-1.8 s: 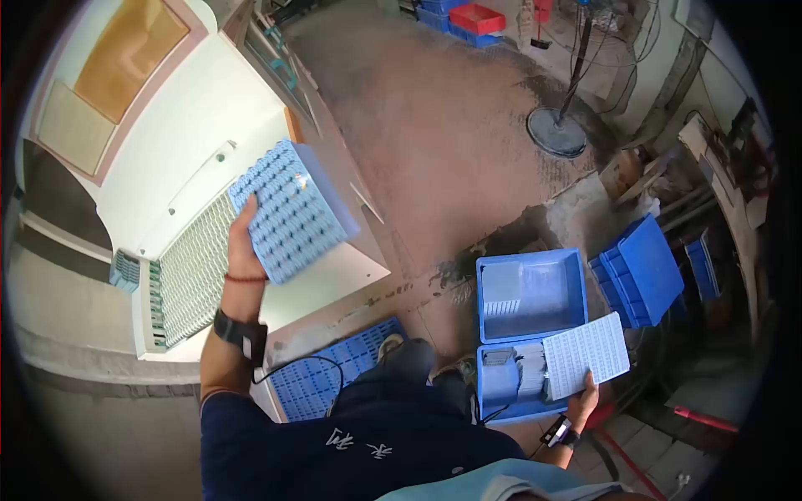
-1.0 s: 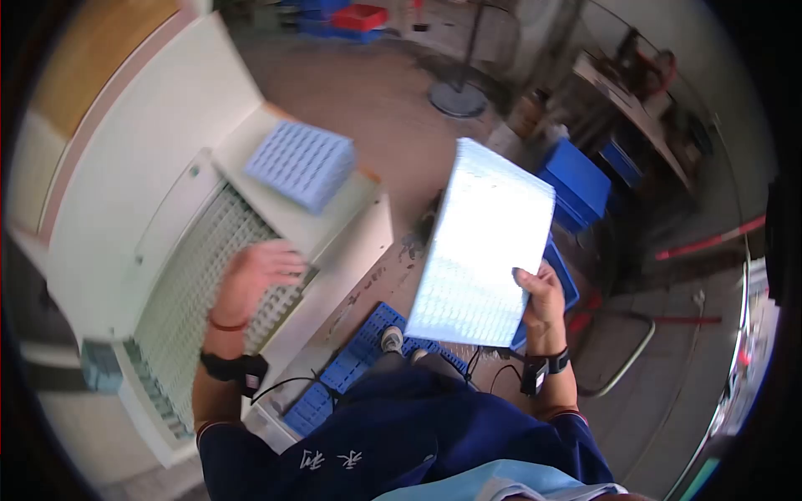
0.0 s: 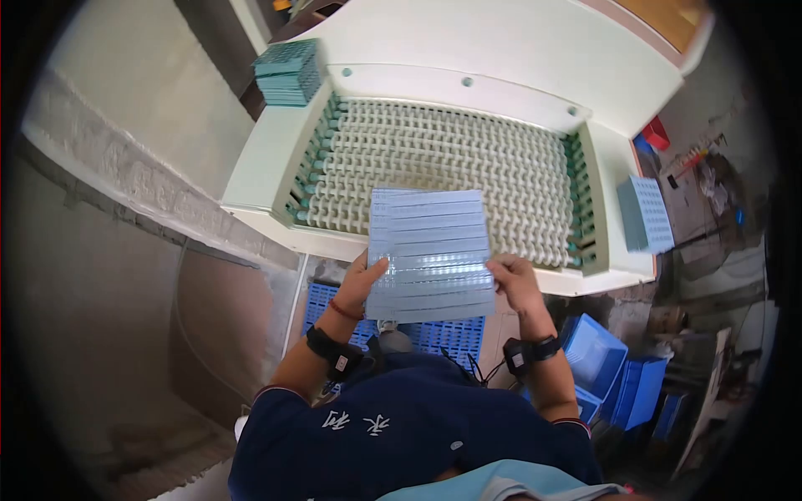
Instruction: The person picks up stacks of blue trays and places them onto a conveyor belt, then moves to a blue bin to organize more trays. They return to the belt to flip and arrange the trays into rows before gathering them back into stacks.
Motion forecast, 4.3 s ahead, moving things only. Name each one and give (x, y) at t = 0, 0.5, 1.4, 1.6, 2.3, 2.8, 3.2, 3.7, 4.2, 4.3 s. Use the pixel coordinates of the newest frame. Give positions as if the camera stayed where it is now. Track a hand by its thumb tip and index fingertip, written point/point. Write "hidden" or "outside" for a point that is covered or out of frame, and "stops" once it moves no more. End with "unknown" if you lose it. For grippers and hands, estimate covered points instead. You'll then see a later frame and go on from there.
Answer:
thin stack of pale blue striped trays: (429, 254) (313, 225) (344, 221) (359, 212) (361, 209) (368, 188) (344, 164) (361, 130) stops
pale blue striped tray: hidden (371, 143) (373, 98) stops
pale blue striped tray: hidden hidden (433, 156) (448, 102) stops
pale blue striped tray: hidden hidden hidden hidden (509, 143) (513, 117) stops
pale blue striped tray with silver back: hidden hidden hidden hidden hidden (378, 188) (411, 143) (429, 159) (440, 165) (439, 166)
left hand: (387, 262)/(396, 246) (268, 225)/(289, 219) (302, 221)/(320, 216) (323, 219)/(334, 209) (318, 213)/(334, 207) (340, 206)/(345, 191) (340, 183)/(350, 173) (359, 185)/(358, 160) (368, 190)/(368, 164) (368, 192)/(368, 166)
right hand: (487, 263)/(483, 269) (411, 157)/(408, 167) (468, 176)/(478, 176) (424, 207)/(431, 208) (528, 169)/(536, 170) (428, 200)/(431, 203) (479, 178)/(473, 162) (482, 215)/(478, 200) (492, 228)/(488, 209) (492, 229)/(487, 208)

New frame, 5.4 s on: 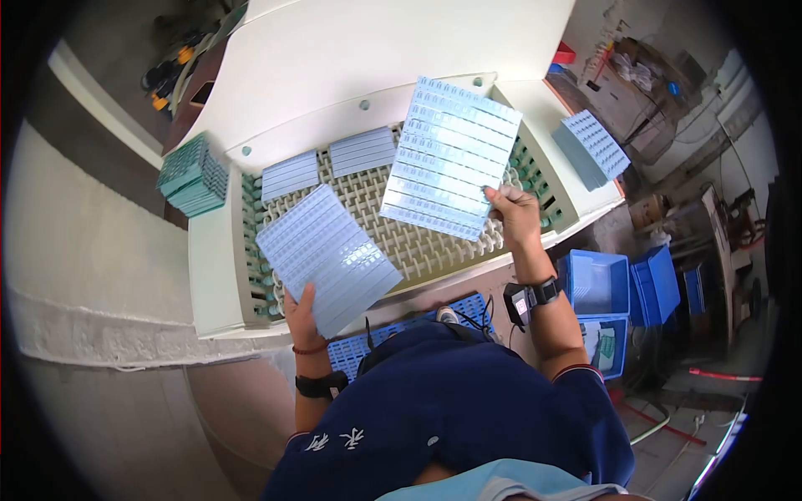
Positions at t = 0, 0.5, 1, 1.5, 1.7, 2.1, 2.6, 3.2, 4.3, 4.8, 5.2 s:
thin stack of pale blue striped trays: (326, 258) (319, 270) (310, 288) (305, 301) (302, 303) (298, 318) (317, 306) (306, 310) (309, 310) (323, 294) (329, 287)
pale blue striped tray with silver back: (451, 159) (447, 173) (431, 187) (404, 190) (398, 191) (340, 224) (307, 222) (307, 222) (292, 202) (291, 179) (291, 179)
pale blue striped tray: hidden hidden hidden hidden hidden hidden hidden (369, 209) (369, 209) (372, 168) (366, 152)
pale blue striped tray: hidden hidden hidden hidden hidden hidden hidden (401, 193) (424, 138) stops
left hand: (310, 285)/(305, 267) (303, 298)/(296, 280) (286, 317)/(287, 298) (259, 336)/(276, 312) (262, 336)/(276, 313) (268, 352)/(272, 331) (297, 331)/(293, 316) (287, 332)/(286, 318) (288, 336)/(288, 323) (278, 319)/(299, 303) (291, 309)/(305, 294)
right hand: (487, 189)/(484, 191) (478, 204)/(473, 205) (459, 214)/(453, 215) (435, 216)/(430, 216) (431, 216)/(426, 216) (373, 224)/(372, 226) (365, 282)/(368, 287) (444, 178)/(447, 182) (338, 236)/(320, 220) (387, 209)/(381, 192) (375, 285)/(377, 287)

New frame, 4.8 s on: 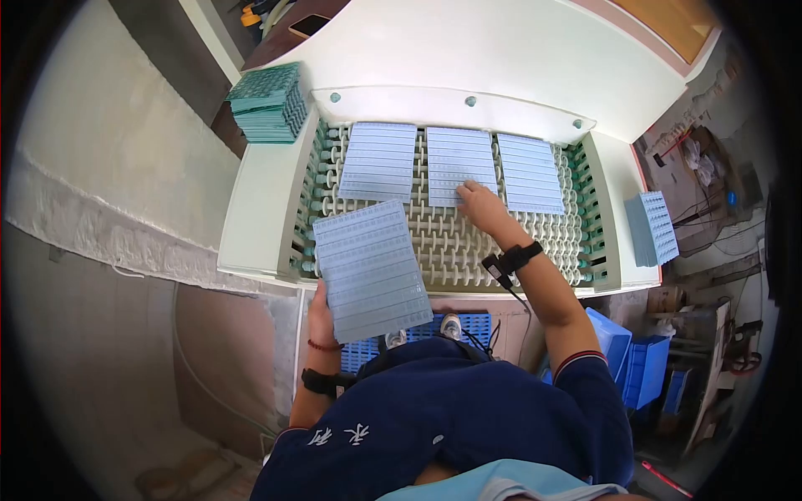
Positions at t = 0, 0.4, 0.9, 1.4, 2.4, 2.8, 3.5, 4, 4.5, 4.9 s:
thin stack of pale blue striped trays: (371, 271) (382, 266) (394, 256) hidden hidden hidden hidden hidden hidden hidden
pale blue striped tray: (460, 165) (470, 148) (470, 148) (470, 148) (470, 148) (470, 148) (470, 148) (470, 148) (470, 148) hidden
pale blue striped tray: hidden hidden hidden (462, 239) (462, 215) (467, 159) stops
pale blue striped tray: hidden hidden hidden (372, 236) (378, 215) (379, 208) (377, 194) (372, 179) (361, 254) (364, 270)
pale blue striped tray: hidden hidden hidden hidden (570, 244) (569, 256) (552, 261) (547, 262) (492, 271) (465, 286)
left hand: (317, 280)/(342, 270) (335, 275)/(353, 264) (352, 254)/(368, 256) (343, 240)/(320, 229) (461, 258)/(459, 226) (417, 244)/(368, 207) (415, 231)/(365, 192) (405, 208)/(352, 172) (388, 304)/(342, 262) (395, 318)/(353, 277)
right hand: (458, 210)/(458, 191) (428, 280)/(427, 282) (448, 274)/(444, 276) (505, 260)/(506, 265) (598, 270)/(591, 269) (597, 283)/(591, 281) (585, 287)/(578, 285) (581, 288)/(573, 287) (529, 291)/(523, 291) (501, 295)/(498, 296)

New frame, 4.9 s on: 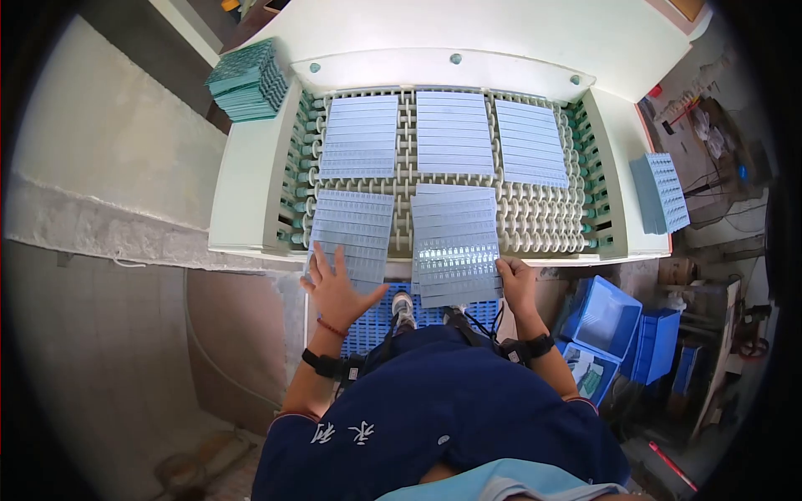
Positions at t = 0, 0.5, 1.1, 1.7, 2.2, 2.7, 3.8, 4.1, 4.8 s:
pale blue striped tray: (351, 239) (354, 220) (369, 208) (362, 199) (362, 199) (362, 199) hidden hidden hidden
pale blue striped tray: (451, 225) (457, 224) (457, 224) (471, 209) (457, 189) (457, 189) hidden hidden hidden
pale blue striped tray: (459, 252) (546, 237) (554, 215) (554, 215) (554, 215) (554, 215) hidden hidden hidden
left hand: (384, 288)/(338, 247) (391, 271)/(344, 233) (395, 252)/(359, 212) (521, 260)/(533, 228) (532, 290)/(546, 266) (583, 318)/(592, 304) (581, 333)/(583, 325) (581, 328)/(583, 321) (576, 332)/(577, 326)
right hand: (498, 262)/(495, 262) (579, 255)/(577, 255) (592, 282)/(589, 281) (581, 357)/(578, 357) (562, 387)/(560, 389) (593, 355)/(598, 350) (591, 312)/(594, 301) (590, 315)/(593, 306) (585, 320)/(586, 311)

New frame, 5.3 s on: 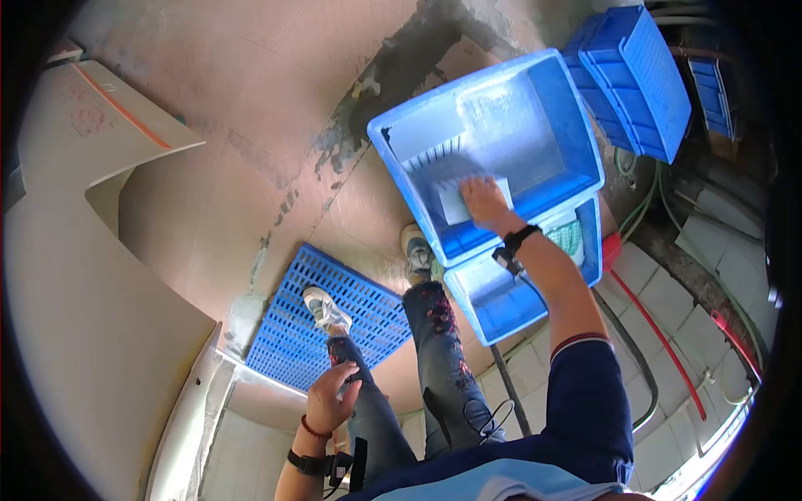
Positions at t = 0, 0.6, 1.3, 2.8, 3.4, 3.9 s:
stack of blue scalloped trays: (474, 199) (472, 212) (477, 209) stops
stack of blue scalloped trays: (425, 137) (425, 137) (444, 135) (450, 146) stops
left hand: (357, 383)/(353, 369) (421, 241)/(416, 209) (448, 166)/(429, 115) (455, 180)/(444, 133) (446, 167)/(435, 123) (453, 171)/(444, 129)
right hand: (474, 210)/(462, 184) (467, 220)/(457, 205) (464, 219)/(457, 206) (464, 222)/(458, 210) stops

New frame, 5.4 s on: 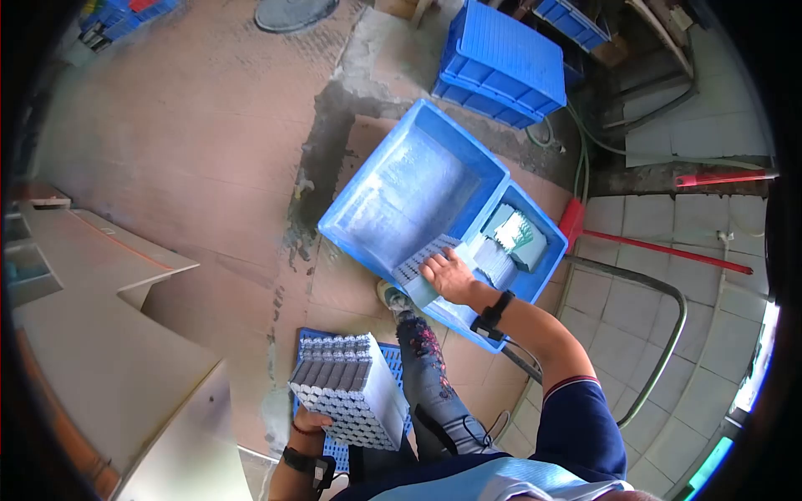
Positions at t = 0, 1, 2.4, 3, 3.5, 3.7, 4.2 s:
stack of blue scalloped trays: (431, 268) outside hidden hidden hidden hidden hidden
stack of blue scalloped trays: (351, 390) outside hidden hidden hidden hidden hidden
left hand: (333, 422)/(327, 360) outside unknown

